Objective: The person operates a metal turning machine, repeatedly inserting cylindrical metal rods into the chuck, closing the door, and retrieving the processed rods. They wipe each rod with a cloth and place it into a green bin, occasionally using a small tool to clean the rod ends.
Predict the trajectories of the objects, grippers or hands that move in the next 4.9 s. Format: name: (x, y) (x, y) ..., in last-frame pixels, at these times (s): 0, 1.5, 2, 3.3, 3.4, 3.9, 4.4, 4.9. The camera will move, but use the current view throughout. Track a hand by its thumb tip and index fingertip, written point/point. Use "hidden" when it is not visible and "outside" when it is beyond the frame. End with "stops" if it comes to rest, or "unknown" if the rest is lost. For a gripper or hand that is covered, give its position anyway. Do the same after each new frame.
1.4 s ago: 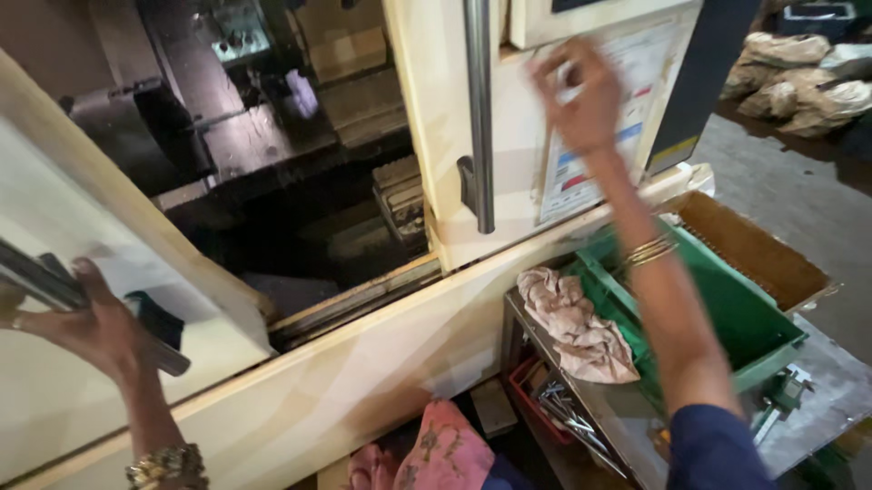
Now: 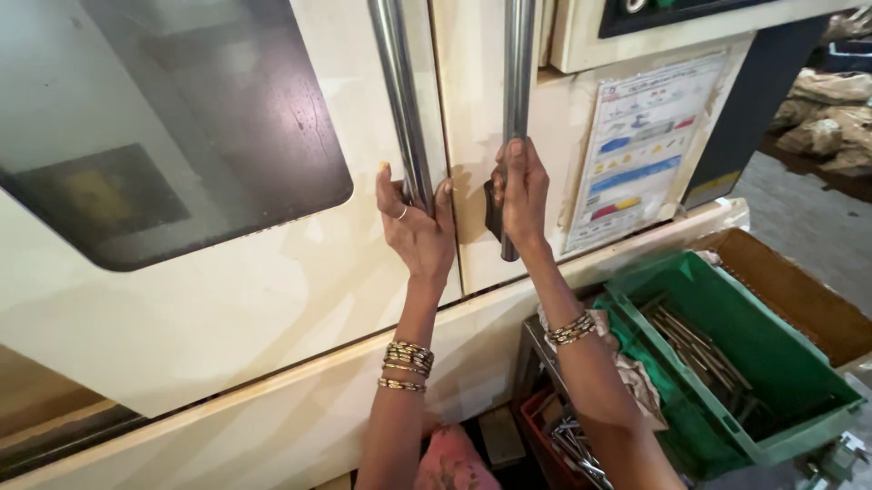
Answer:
cream sliding machine door with window: (225, 191) (263, 201) stops
pale pink wiping cloth: (635, 389) (616, 373) (506, 441) (487, 464) (493, 462) (507, 450) (552, 406) (546, 353)
short hollow steel rod: hidden (452, 421) (458, 420) hidden hidden (458, 357) (378, 356) (456, 368)
left hand: (447, 182)/(382, 168) (434, 391)/(462, 385) (468, 409)/(500, 387) (466, 384)/(504, 389) (467, 379)/(508, 391) (475, 355)/(502, 330) (346, 342)/(381, 297) (454, 366)/(450, 318)
right hand: (519, 144)/(501, 163) (646, 353)/(629, 345) (504, 428)/(482, 402) (485, 434)/(466, 407) (489, 418)/(470, 401) (509, 440)/(493, 397) (560, 371)/(551, 366) (564, 360)/(561, 338)

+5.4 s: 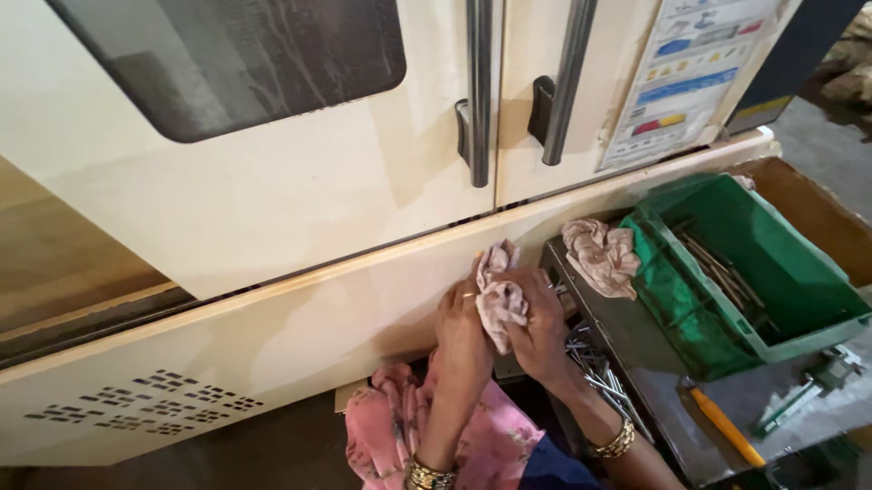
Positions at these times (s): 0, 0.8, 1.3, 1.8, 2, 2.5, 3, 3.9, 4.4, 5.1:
cream sliding machine door with window: (289, 103) (289, 103) (289, 103) (289, 103) (289, 103) (289, 103) (289, 103) (289, 103) (289, 103) (298, 74)
pale pink wiping cloth: (499, 297) (619, 321) (629, 326) (601, 354) (690, 300) (640, 343) (645, 352) stops
short hollow steel rod: (470, 294) (493, 302) (496, 301) (429, 297) (432, 299) (442, 297) (493, 306) (511, 290) (736, 217) (706, 230)
left hand: (489, 314)/(478, 267) (509, 300)/(510, 272) (507, 303)/(504, 266) (446, 294)/(448, 270) (449, 294)/(461, 281) (460, 295)/(464, 274) (491, 324)/(487, 274) (483, 314)/(463, 284) (453, 244)/(434, 213) (490, 70)/(492, 100)
right hand: (502, 305)/(502, 278) (598, 324)/(631, 299) (526, 309)/(529, 271) (627, 331)/(620, 315) (685, 340)/(670, 317) (607, 362)/(639, 327) (480, 325)/(476, 287) (536, 264)/(515, 276) (716, 195)/(712, 201) (692, 212)/(701, 220)

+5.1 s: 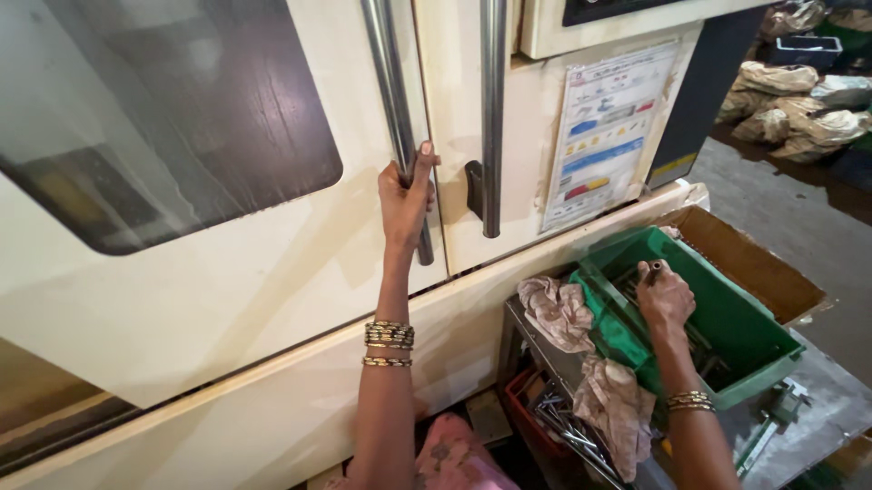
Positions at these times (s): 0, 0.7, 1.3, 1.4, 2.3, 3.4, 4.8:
cream sliding machine door with window: (218, 184) (211, 163) (95, 210) (66, 218) outside outside outside
short hollow steel rod: (654, 269) (666, 275) (680, 270) (688, 264) (309, 143) (267, 101) (222, 110)
short hollow steel rod: hidden hidden hidden hidden (236, 111) (255, 110) (254, 107)
left hand: (429, 147)/(436, 171) (423, 149)/(420, 187) (324, 174)/(328, 213) (301, 181)/(312, 209) (98, 250)/(118, 280) (46, 273)/(67, 301) (39, 274)/(61, 302)
right hand: (638, 255)/(648, 261) (653, 260)/(662, 270) (665, 248)/(680, 271) (672, 246)/(682, 269) (277, 119)/(269, 132) (267, 57)/(240, 81) (233, 108)/(231, 88)

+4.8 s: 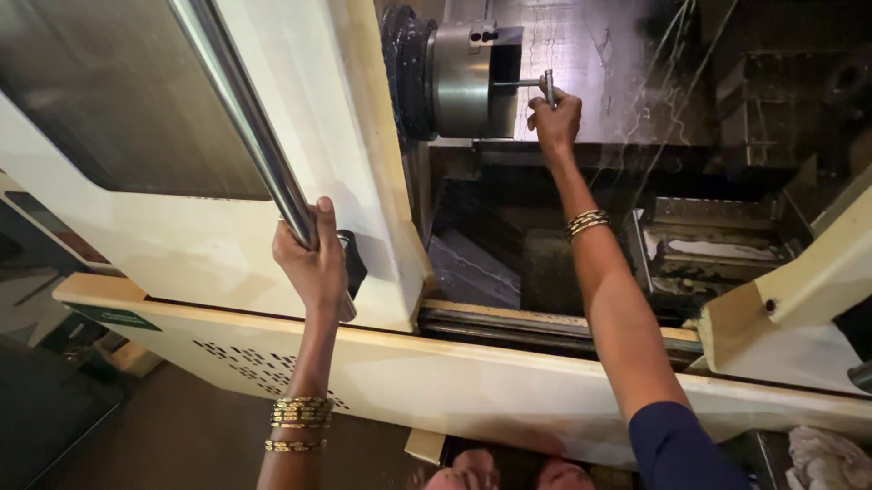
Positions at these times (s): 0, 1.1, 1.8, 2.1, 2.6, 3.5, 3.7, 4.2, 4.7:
cream sliding machine door with window: (191, 143) (193, 142) (291, 214) (299, 211) (356, 183) (462, 149) (490, 151) (483, 169) (490, 190)
short hollow steel rod: (549, 88) (535, 128) outside outside outside (757, 481) (758, 476) (783, 413) (773, 422)
left hand: (323, 200)/(325, 226) (324, 193)/(323, 223) (296, 183)/(301, 207) (302, 179)/(310, 206) (410, 184)/(398, 206) (725, 239)/(680, 205) (775, 242)/(728, 207) (739, 307)/(689, 256) (745, 429)/(705, 378)
right hand: (530, 85)/(537, 60) (504, 148)/(517, 113) outside outside outside outside/(753, 487) outside/(753, 483) (763, 425)/(752, 414) (769, 443)/(759, 419)

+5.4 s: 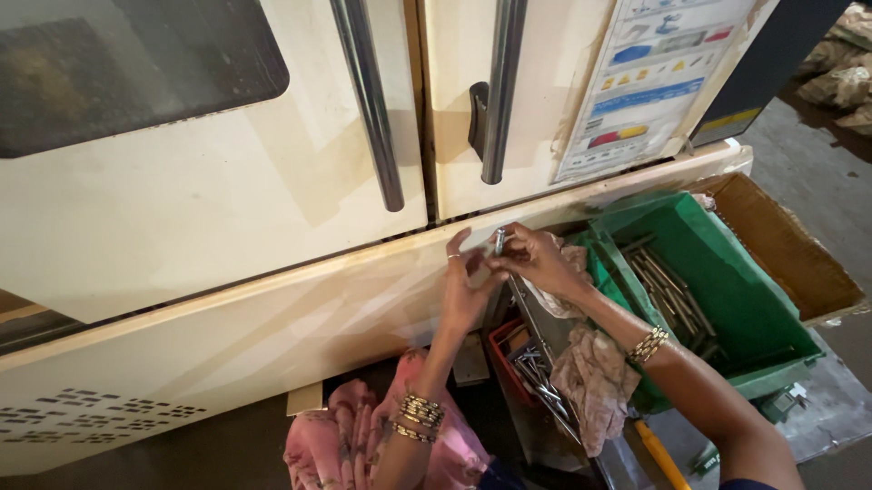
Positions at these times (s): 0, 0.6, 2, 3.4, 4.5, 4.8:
right hand: (496, 261)/(494, 242) (498, 244)/(498, 251) (502, 243)/(503, 262) (502, 247)/(493, 243) (501, 251)/(497, 229) (503, 246)/(496, 229)

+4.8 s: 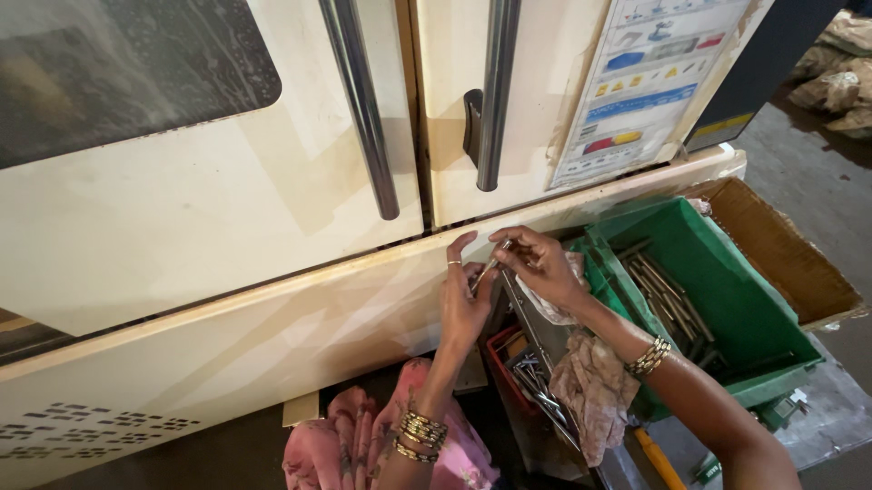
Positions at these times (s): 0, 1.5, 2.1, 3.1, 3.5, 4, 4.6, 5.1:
short hollow steel rod: (492, 264) (501, 252) (503, 251) (514, 235) (508, 247) (509, 247) stops
left hand: (493, 272)/(468, 234) (494, 274)/(477, 243) (491, 278)/(468, 242) (485, 296)/(469, 257) (507, 265)/(474, 230) (503, 273)/(472, 244) (505, 275)/(478, 246) (510, 278)/(478, 244)
right hand: (498, 256)/(491, 239) (503, 250)/(494, 257) (505, 248)/(497, 248) (528, 223)/(520, 222) (507, 252)/(504, 251) (516, 242)/(509, 240) (510, 246)/(510, 251) (515, 243)/(523, 249)

